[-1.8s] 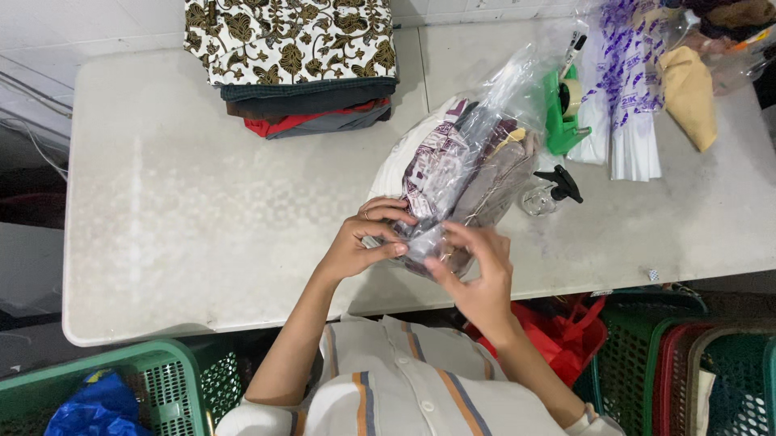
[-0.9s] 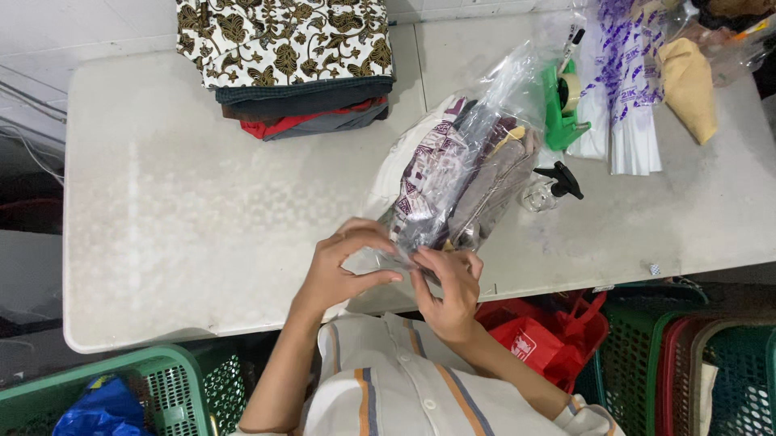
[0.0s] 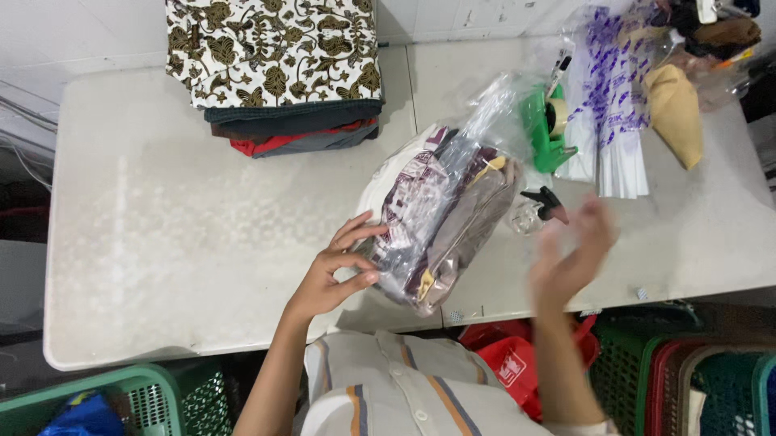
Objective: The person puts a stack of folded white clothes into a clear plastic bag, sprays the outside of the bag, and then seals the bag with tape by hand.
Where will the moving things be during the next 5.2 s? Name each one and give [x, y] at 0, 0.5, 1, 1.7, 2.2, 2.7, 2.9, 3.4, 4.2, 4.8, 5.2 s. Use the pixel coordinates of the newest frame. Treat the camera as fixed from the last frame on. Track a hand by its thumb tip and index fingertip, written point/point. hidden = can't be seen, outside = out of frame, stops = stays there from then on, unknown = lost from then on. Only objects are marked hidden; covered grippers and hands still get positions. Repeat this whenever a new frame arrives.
strip of clear tape: hidden hidden [571, 162] [577, 152] [383, 265] [380, 263] [384, 269] [389, 253] hidden hidden hidden
left hand: [383, 278]/[383, 283] [387, 277]/[387, 284] [385, 276]/[384, 284] [388, 274]/[387, 280] [388, 276]/[385, 280] [389, 289]/[382, 280] [389, 289]/[383, 279] [383, 269]/[374, 271] [476, 148]/[470, 102] [434, 135]/[414, 113] [437, 99]/[429, 89]
right hand: [548, 231]/[576, 213] [564, 144]/[568, 149] [585, 158]/[587, 169] [574, 159]/[592, 174] [391, 285]/[410, 283] [390, 280]/[412, 266] [391, 289]/[412, 273] [396, 256]/[417, 223] [482, 89]/[490, 94] [422, 68]/[424, 54] [430, 65]/[434, 57]

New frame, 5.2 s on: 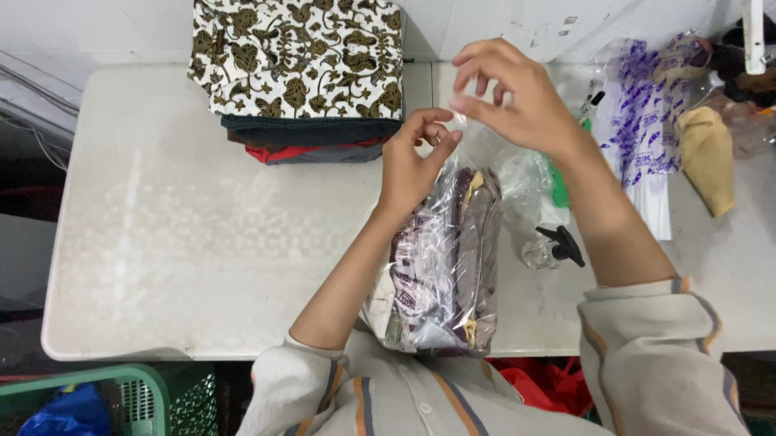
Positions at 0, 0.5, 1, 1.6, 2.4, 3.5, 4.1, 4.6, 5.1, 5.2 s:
left hand: [457, 138]/[451, 127] [463, 158]/[474, 160] [455, 150]/[454, 137] [444, 193]/[447, 175] [461, 185]/[461, 172] [442, 172]/[443, 185] [443, 194]/[449, 176] [421, 196]/[427, 179] [401, 197]/[403, 183] [401, 196]/[403, 182]
right hand: [454, 106]/[458, 97] [469, 115]/[474, 120] [463, 187]/[468, 170] [460, 187]/[455, 181] [469, 187]/[472, 166] [439, 191]/[445, 168] [452, 182]/[450, 180] [586, 173]/[596, 183] [614, 213]/[606, 225] [609, 206]/[598, 208]

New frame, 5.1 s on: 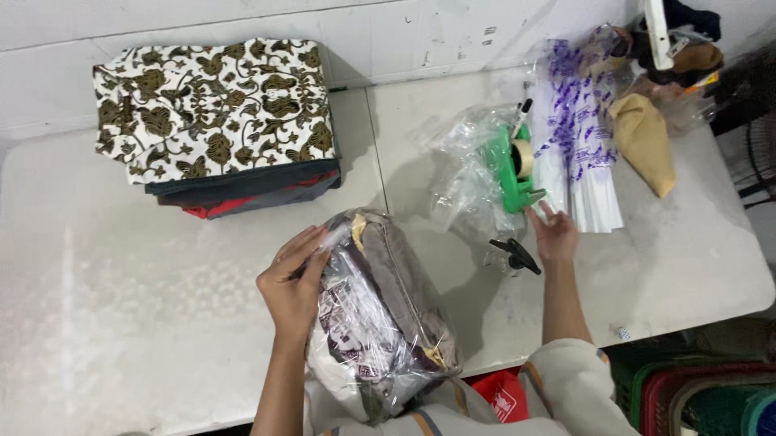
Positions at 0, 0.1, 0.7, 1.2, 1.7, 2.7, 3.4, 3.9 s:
clear plastic bag of folded clothes: [378, 312] [378, 312] [375, 317] [357, 330] [346, 326] [341, 320] stops
strip of clear tape: [537, 203] [537, 203] [544, 215] [300, 229] [325, 245] [329, 247] [323, 253] [342, 277]
left hand: [329, 253]/[327, 241] [330, 253]/[327, 240] [328, 256]/[320, 246] [320, 259]/[318, 256] [307, 263]/[310, 271] [308, 261]/[309, 275] [315, 265]/[314, 249] [299, 274]/[316, 258]
right hand: [560, 214]/[555, 227] [555, 207]/[547, 209] [543, 218]/[556, 226] [307, 234]/[329, 260] [328, 248]/[342, 269] [337, 253]/[355, 280] [328, 260]/[336, 285] [350, 299]/[387, 307]

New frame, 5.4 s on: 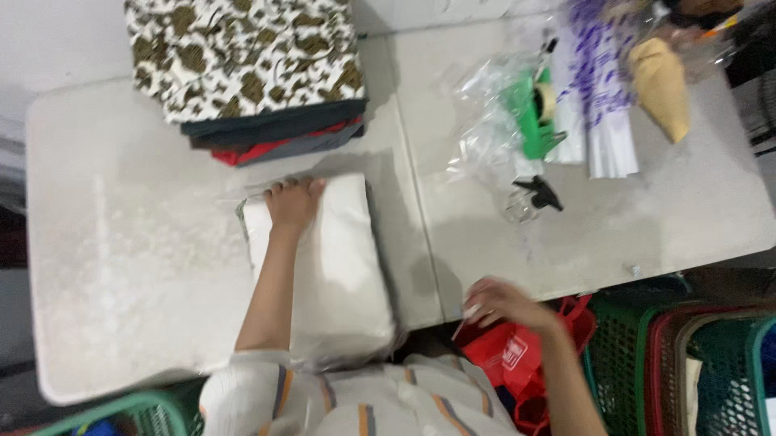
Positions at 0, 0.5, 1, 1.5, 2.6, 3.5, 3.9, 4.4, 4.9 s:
clear plastic bag of folded clothes: [321, 269] [328, 272] [335, 250] [336, 254] [318, 267] [313, 261] [306, 257] [311, 252] [311, 265]
strip of clear tape: hidden hidden [568, 140] [573, 156] [448, 249] [443, 236] [383, 205] [379, 201] [376, 197]
left hand: [321, 185]/[310, 189] [403, 220]/[394, 219] [410, 219]/[402, 216] [408, 220]/[402, 214] [436, 273]/[429, 265] [421, 261]/[421, 254] [423, 271]/[420, 257] [400, 226]/[384, 212] [335, 196]/[300, 196]
right hand: [479, 308]/[468, 304] [556, 133]/[564, 130] [587, 145]/[585, 149] [572, 161]/[575, 167] [446, 256]/[462, 270] [456, 240]/[464, 234] [382, 215]/[395, 209] [393, 136]/[394, 128] [402, 218]/[382, 202]

